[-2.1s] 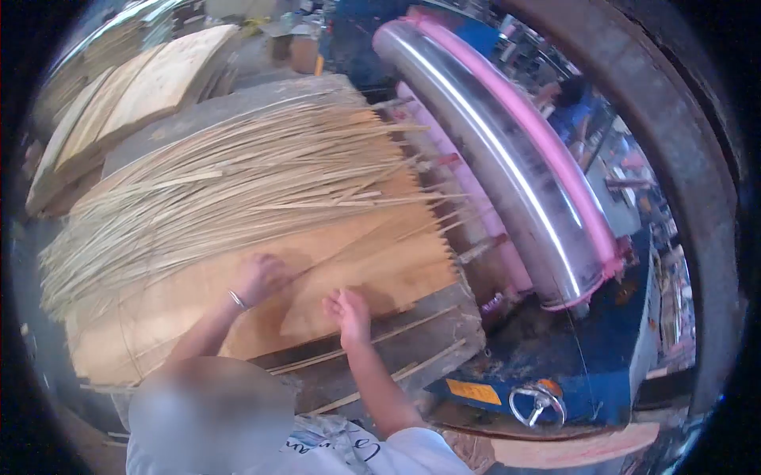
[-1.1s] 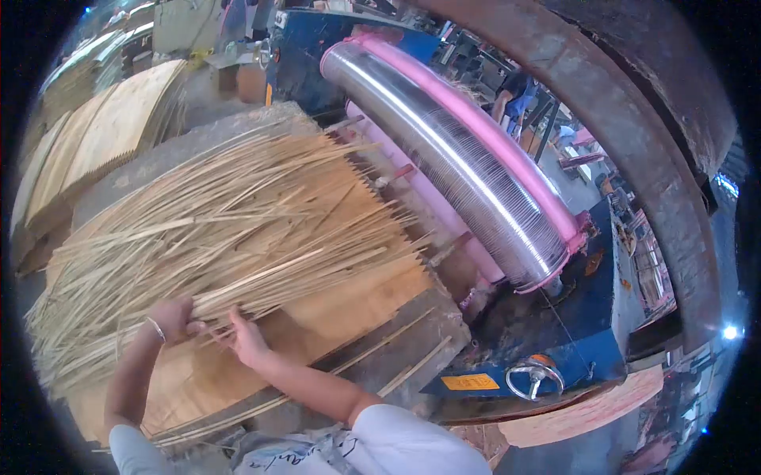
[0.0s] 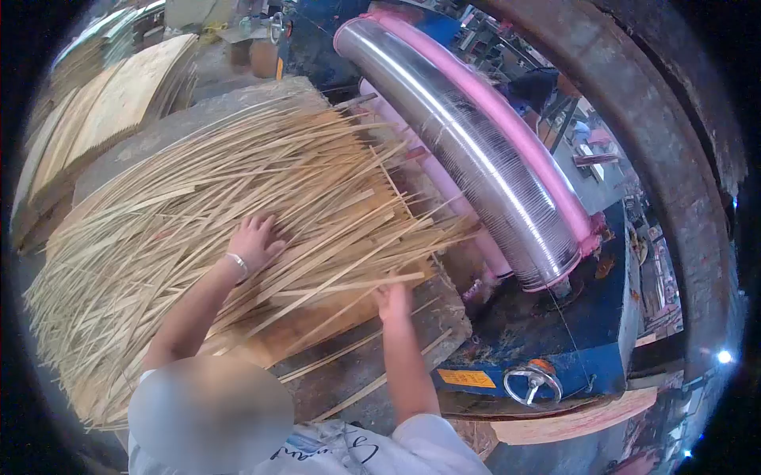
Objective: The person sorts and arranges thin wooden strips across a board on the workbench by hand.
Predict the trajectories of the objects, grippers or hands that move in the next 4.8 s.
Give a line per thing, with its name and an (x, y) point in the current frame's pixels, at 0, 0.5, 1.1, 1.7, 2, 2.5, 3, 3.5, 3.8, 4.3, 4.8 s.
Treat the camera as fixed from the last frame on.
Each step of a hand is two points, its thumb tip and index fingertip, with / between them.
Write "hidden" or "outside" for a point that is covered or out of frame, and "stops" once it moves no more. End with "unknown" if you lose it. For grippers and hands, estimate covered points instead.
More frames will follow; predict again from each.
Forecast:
left hand: (280, 245)/(271, 213) (241, 286)/(244, 270) (269, 218)/(267, 216) (305, 221)/(310, 210) (276, 255)/(266, 225) (272, 264)/(267, 258) (281, 235)/(282, 231) (291, 270)/(287, 270) (309, 247)/(300, 241) (276, 259)/(270, 256) (288, 241)/(285, 223)
right hand: (396, 272)/(390, 271) (308, 289)/(309, 286) (373, 271)/(373, 272) (415, 255)/(430, 257) (382, 301)/(385, 300) (322, 311)/(328, 307) (415, 270)/(414, 270) (358, 281)/(368, 281) (331, 314)/(334, 313) (334, 291)/(328, 293) (375, 274)/(376, 276)

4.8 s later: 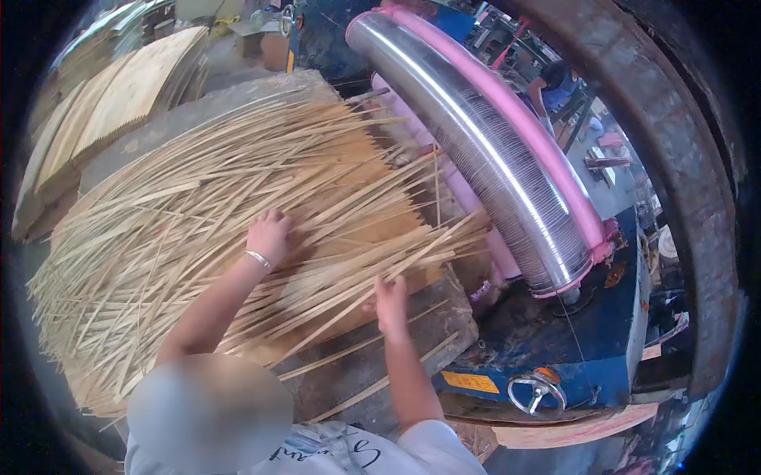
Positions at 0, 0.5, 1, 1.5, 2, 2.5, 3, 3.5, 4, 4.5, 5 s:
pile of thin wooden strips: (244, 232) (250, 237) (224, 244) (235, 219) (235, 219) (232, 223) (241, 221) (232, 219) (223, 224) (223, 210) (228, 218)
long thin wooden strip: hidden hidden (137, 301) (137, 301) (168, 259) (205, 219) (212, 220) (220, 221) (218, 218) (216, 215) (206, 249)
left hand: (293, 238)/(291, 220) (253, 283)/(250, 258) (233, 308)/(232, 282) (238, 226)/(245, 215) (244, 276)/(240, 265) (230, 259)/(232, 251) (278, 229)/(275, 206) (242, 313)/(229, 259) (240, 265)/(231, 260) (257, 215)/(255, 215) (278, 281)/(272, 241)
right hand: (382, 275)/(382, 277) (420, 235)/(428, 234) (313, 299)/(311, 300) (363, 277)/(353, 278) (383, 282)/(383, 280) (327, 292)/(331, 287) (422, 259)/(423, 260) (466, 260)/(468, 262) (310, 297)/(302, 300) (321, 268)/(317, 274) (437, 264)/(436, 264)

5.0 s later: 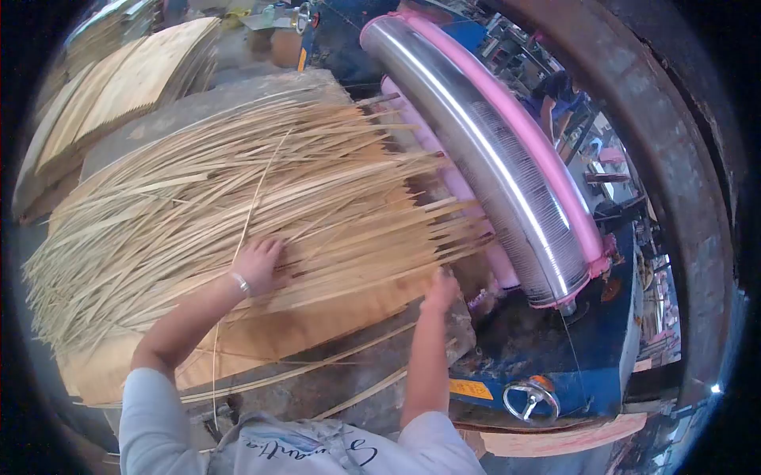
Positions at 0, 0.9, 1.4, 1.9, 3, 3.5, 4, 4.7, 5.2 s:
pile of thin wooden strips: (238, 214) (238, 210) (238, 211) (233, 212) (240, 218) (244, 213) (221, 229) (193, 247) (193, 206)
long thin wooden strip: (244, 237) (244, 237) (244, 237) (244, 237) (244, 237) (244, 237) (244, 237) (207, 282) (186, 333)
long thin wooden strip: hidden (284, 348) (328, 307) (346, 325) (346, 325) (346, 325) (346, 325) (346, 325) (317, 355)
left hand: (286, 280)/(281, 240) (270, 236)/(264, 231) (243, 265)/(234, 247) (247, 248)/(243, 249) (254, 327)/(245, 283) (243, 304)/(239, 277) (244, 308)/(239, 302) (244, 320)/(232, 294) (196, 358)/(183, 336)
right hand: (441, 270)/(440, 271) (355, 275)/(355, 274) (357, 293)/(356, 289) (301, 278)/(294, 281) (440, 239)/(437, 244) (351, 296)/(353, 293) (314, 290)/(309, 293) (313, 309)/(316, 306) (309, 364)/(316, 366)

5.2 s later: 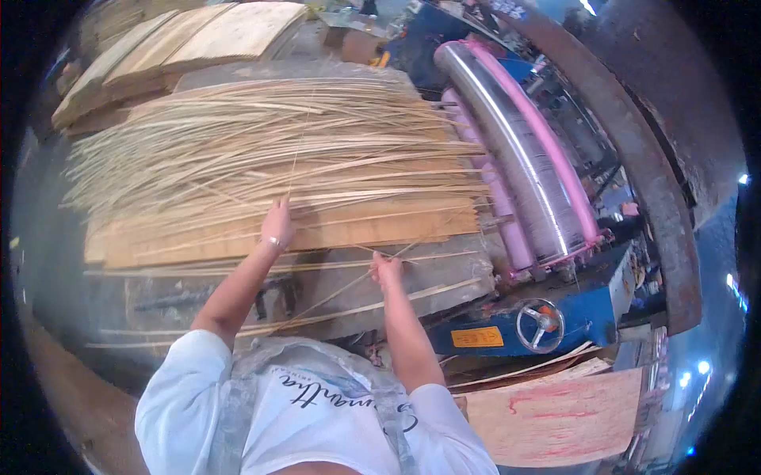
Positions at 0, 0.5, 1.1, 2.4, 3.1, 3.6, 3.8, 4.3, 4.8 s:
long thin wooden strip: (289, 196) (131, 216) (51, 348) hidden hidden hidden hidden hidden hidden
long thin wooden strip: (363, 277) (342, 267) (260, 172) hidden hidden hidden hidden hidden hidden
long thin wooden strip: (297, 267) (297, 267) (297, 267) (237, 271) (290, 269) (294, 265) (304, 264) (320, 224) (355, 203)
small bunch of wooden strips: (297, 322) (297, 322) (297, 322) (213, 341) (271, 320) (275, 329) (282, 339) (252, 288) (290, 280)
thin pale wooden strip: hidden hidden hidden hidden hidden hidden hidden (97, 302) (155, 261)
left hand: (287, 220)/(287, 196) (175, 204)/(167, 196) (63, 320)/(59, 315) (210, 340)/(210, 339) (209, 320)/(209, 325) (208, 321)/(211, 325) (219, 337)/(225, 339) (168, 307)/(172, 298) (237, 294)/(238, 290)
right hand: (374, 253)/(377, 260) (383, 221)/(374, 227) (330, 37)/(323, 40) (243, 272)/(244, 267) (256, 273)/(256, 272) (268, 264)/(265, 263) (286, 271)/(284, 269) (335, 226)/(329, 223) (417, 191)/(416, 188)

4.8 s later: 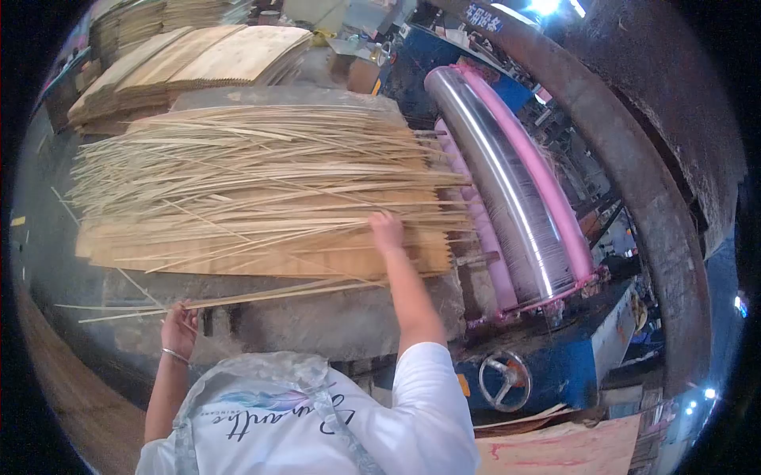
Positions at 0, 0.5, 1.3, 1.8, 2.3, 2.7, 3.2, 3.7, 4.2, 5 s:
pile of thin wooden strips: (262, 172) (262, 172) (262, 172) (262, 172) (262, 172) (262, 172) (262, 172) (301, 159) (263, 168) (246, 163)
small bunch of wooden strips: (226, 302) (255, 284) (282, 259) (319, 244) hidden hidden hidden hidden hidden hidden
thin pale wooden strip: (113, 264) (175, 204) (246, 219) (396, 214) (301, 157) (362, 198) (379, 212) hidden hidden hidden
left hand: (178, 307)/(180, 303) (203, 280)/(205, 278) (287, 257)/(289, 257) (411, 260)/(417, 263) (325, 230)/(332, 230) (306, 256)/(314, 270) (319, 233)/(323, 230) (398, 212)/(405, 190) (223, 249)/(224, 198) (228, 226)/(230, 223)
right hand: (372, 223)/(371, 220) (396, 224)/(402, 221) (382, 241)/(382, 235) (439, 251)/(454, 238) (351, 276)/(344, 274) (320, 290)/(314, 291) (356, 296)/(361, 289) (356, 295)/(361, 289) (349, 295)/(354, 290) (281, 272)/(276, 274)

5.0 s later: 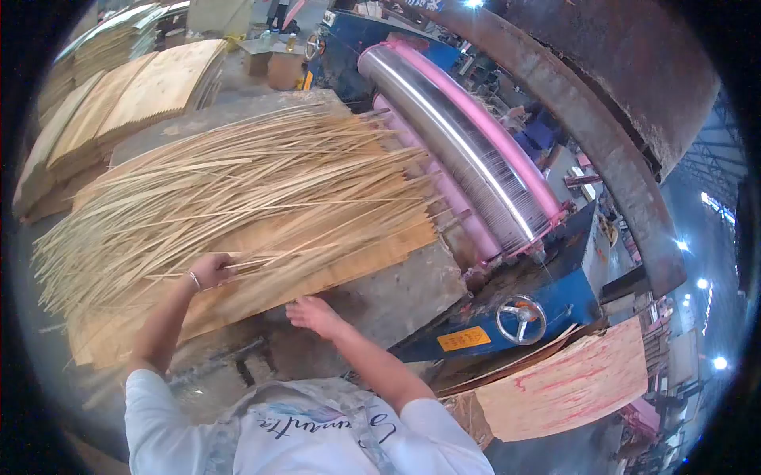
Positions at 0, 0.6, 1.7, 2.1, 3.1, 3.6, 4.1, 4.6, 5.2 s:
pile of thin wooden strips: (226, 202) (249, 198) (264, 183) (254, 184) (262, 180) stops
left hand: (232, 274)/(231, 269) (221, 259)/(217, 259) (251, 272)/(243, 256) (252, 275)/(245, 256) (276, 243)/(273, 239) (266, 243)/(261, 238) (282, 243)/(278, 240) (269, 235)/(267, 238) (278, 227)/(273, 230)
right hand: (301, 297)/(293, 300) (345, 260)/(335, 260) (426, 226)/(422, 229) (443, 228)/(445, 229) (347, 250)/(335, 253) (389, 235)/(389, 237) (383, 239)/(381, 240) (310, 273)/(309, 271) (373, 244)/(372, 244)

